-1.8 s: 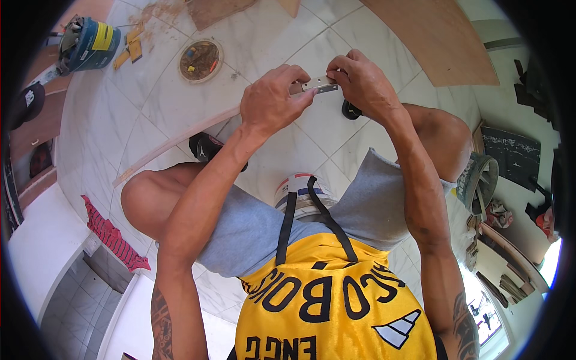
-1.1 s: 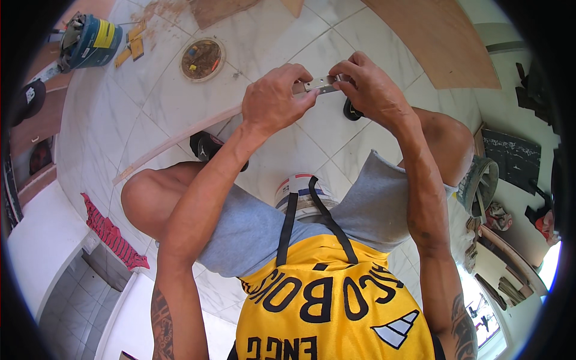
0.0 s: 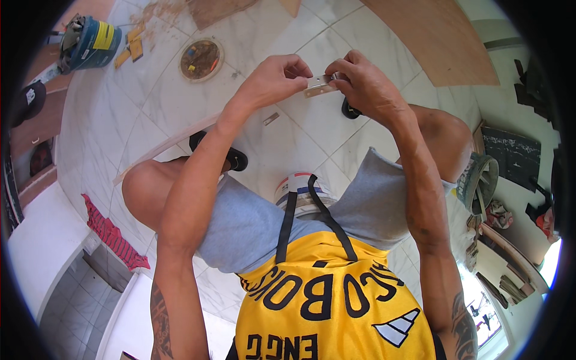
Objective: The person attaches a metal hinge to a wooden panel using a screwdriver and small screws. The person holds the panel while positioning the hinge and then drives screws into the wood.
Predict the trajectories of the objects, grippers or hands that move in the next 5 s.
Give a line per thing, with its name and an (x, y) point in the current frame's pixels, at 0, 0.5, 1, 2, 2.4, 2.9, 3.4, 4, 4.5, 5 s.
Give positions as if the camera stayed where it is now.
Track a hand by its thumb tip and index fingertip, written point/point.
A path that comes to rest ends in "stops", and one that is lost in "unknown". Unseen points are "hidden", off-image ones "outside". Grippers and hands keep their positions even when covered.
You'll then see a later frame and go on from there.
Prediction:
light wooden panel: (209, 121) (199, 129) (201, 127) (203, 126) stops
left hand: (308, 82)/(304, 78) (292, 96)/(308, 81) stops
right hand: (335, 83)/(331, 75) (334, 84)/(331, 75) (335, 83)/(332, 74) (344, 74)/(337, 71) (343, 74)/(337, 72) (341, 83)/(336, 73) stops

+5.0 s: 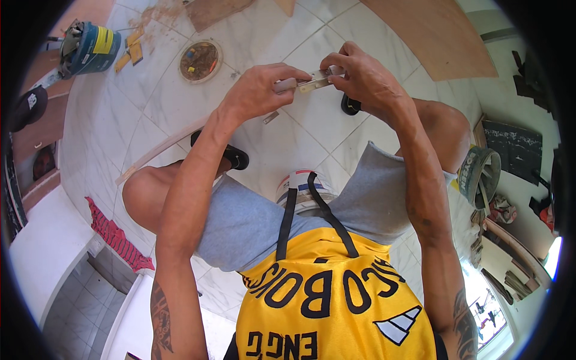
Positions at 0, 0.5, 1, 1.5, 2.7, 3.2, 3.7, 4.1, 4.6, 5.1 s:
black-handled screwdriver: hidden hidden hidden hidden hidden outside outside outside (360, 42) (348, 56)
right hand: (335, 79)/(327, 69) (335, 78)/(327, 70) (330, 79)/(323, 64) (326, 81)/(318, 69) (325, 82)/(322, 68) (342, 51)/(343, 42) outside outside (339, 39)/(351, 47) (322, 67)/(345, 65)

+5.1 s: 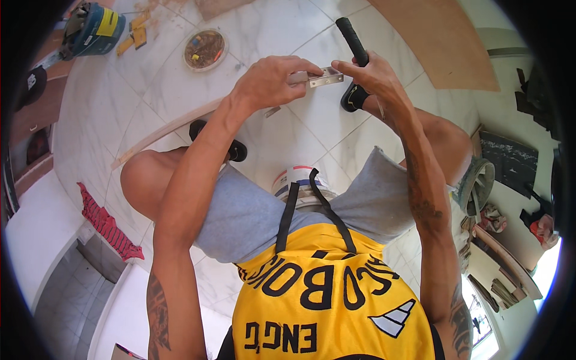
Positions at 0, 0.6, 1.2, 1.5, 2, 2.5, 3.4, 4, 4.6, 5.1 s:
light wooden panel: (212, 107) (202, 114) (248, 92) (272, 90) (276, 89) (272, 84) (221, 100) stops
metal hinge: (326, 77) (324, 79) (325, 83) (333, 89) (332, 92) (322, 86) (319, 64) stops
black-handled screwdriver: (362, 58) (354, 56) (353, 50) (350, 47) (347, 48) (354, 53) stops
left hand: (302, 82)/(318, 70) (301, 83)/(317, 70) (233, 54)/(230, 54) (236, 60)/(233, 59) (251, 94)/(251, 89) (250, 62)/(252, 61) (317, 50)/(317, 47) (318, 55)/(320, 49) stops
right hand: (333, 66)/(354, 66) (329, 73)/(346, 77) (331, 71)/(352, 71) (336, 76)/(358, 72) (341, 80)/(356, 70) (329, 74)/(351, 70) (327, 56)/(344, 65) (325, 55)/(342, 61) stops

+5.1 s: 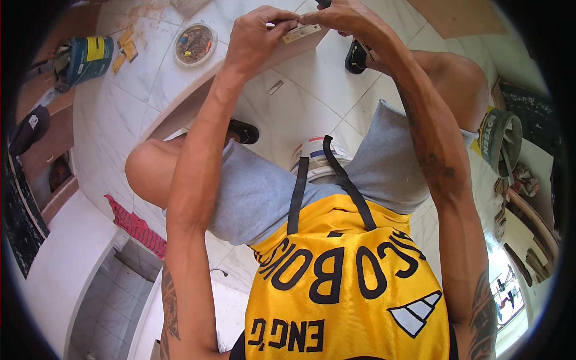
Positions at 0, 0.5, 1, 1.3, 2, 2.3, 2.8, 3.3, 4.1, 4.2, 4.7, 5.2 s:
light wooden panel: (205, 90) (207, 89) (211, 86) (216, 80) (209, 87) stops
metal hinge: (301, 30) (308, 26) (306, 25) (314, 22) (305, 25) (304, 25) (305, 24) (304, 25) (311, 22) stops
black-handled screwdriver: (323, 4) outside outside outside outside outside outside outside outside outside outside outside
small screw: (299, 21) (304, 19) (302, 18) (311, 13) (302, 19) (301, 18) (302, 18) (301, 18) (303, 20) (266, 30) (263, 28) (269, 29)
left hand: (293, 21)/(295, 15) (293, 23)/(294, 17) (296, 21)/(298, 16) (300, 18)/(301, 13) (297, 19)/(297, 14) (296, 19)/(297, 14) (295, 18)/(297, 13) (296, 20)/(297, 15) (300, 24)/(301, 17) (300, 26)/(302, 18) (298, 24)/outside (298, 23)/(298, 0)
right hand: (302, 17)/(321, 20) (306, 1)/(326, 11) outside outside outside outside outside outside outside outside outside outside

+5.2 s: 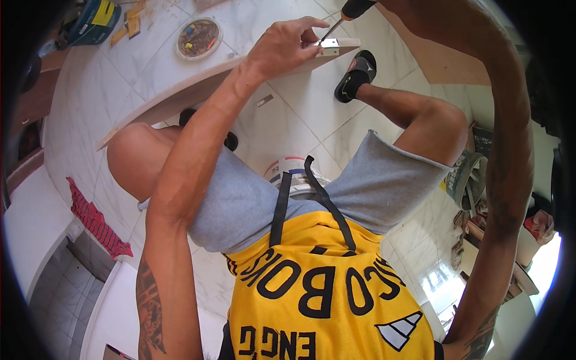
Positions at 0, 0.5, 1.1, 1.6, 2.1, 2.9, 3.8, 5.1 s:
black-handled screwdriver: (352, 11) (353, 10) (364, 19) (361, 16) (364, 13) (360, 15) (360, 15) (353, 13)
left hand: (319, 46)/(326, 24) (320, 46)/(325, 27) (325, 50)/(330, 39) (324, 47)/(333, 32) (323, 47)/(332, 31) (322, 50)/(318, 41) stops
right hand: outside outside (390, 0)/outside outside (394, 16)/(398, 14) (382, 6)/outside (395, 19)/(398, 12) (375, 10)/(386, 4)

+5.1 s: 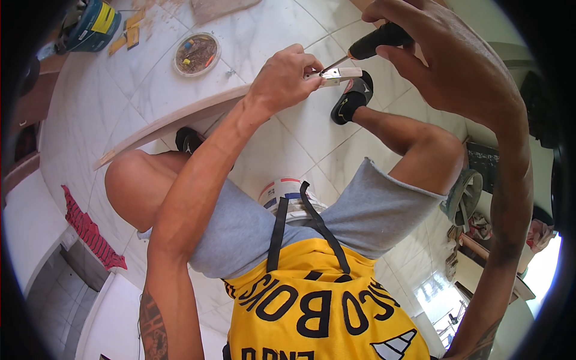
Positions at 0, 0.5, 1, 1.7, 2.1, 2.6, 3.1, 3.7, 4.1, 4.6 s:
light wooden panel: (219, 102) (223, 102) (225, 101) (228, 99) (229, 99) (228, 101) (234, 102) (215, 110) (248, 105) (258, 102)
metal hinge: (328, 77) (330, 82) (332, 82) (331, 81) (331, 80) (330, 84) (331, 88) (324, 96) (327, 102) (335, 109)
black-handled screwdriver: (364, 49) (368, 53) (371, 58) (368, 53) (369, 55) (370, 58) (401, 14) (342, 45) stops
left hand: (320, 79)/(319, 68) (322, 83)/(323, 72) (323, 83)/(324, 73) (323, 84)/(323, 73) (325, 83)/(323, 72) (323, 85)/(323, 74) (326, 91)/(328, 73) (316, 76)/(308, 62) (218, 63)/(217, 62) (237, 75)/(229, 73)
right hand: (387, 48)/(398, 40) (399, 54)/(402, 42) (395, 56)/(388, 29) (385, 53)/(386, 31) (384, 51)/(383, 25) (392, 56)/(392, 37) (427, 27)/(412, 14) (359, 61)/(344, 56) (359, 66)/(343, 61) (366, 67)/(352, 63)

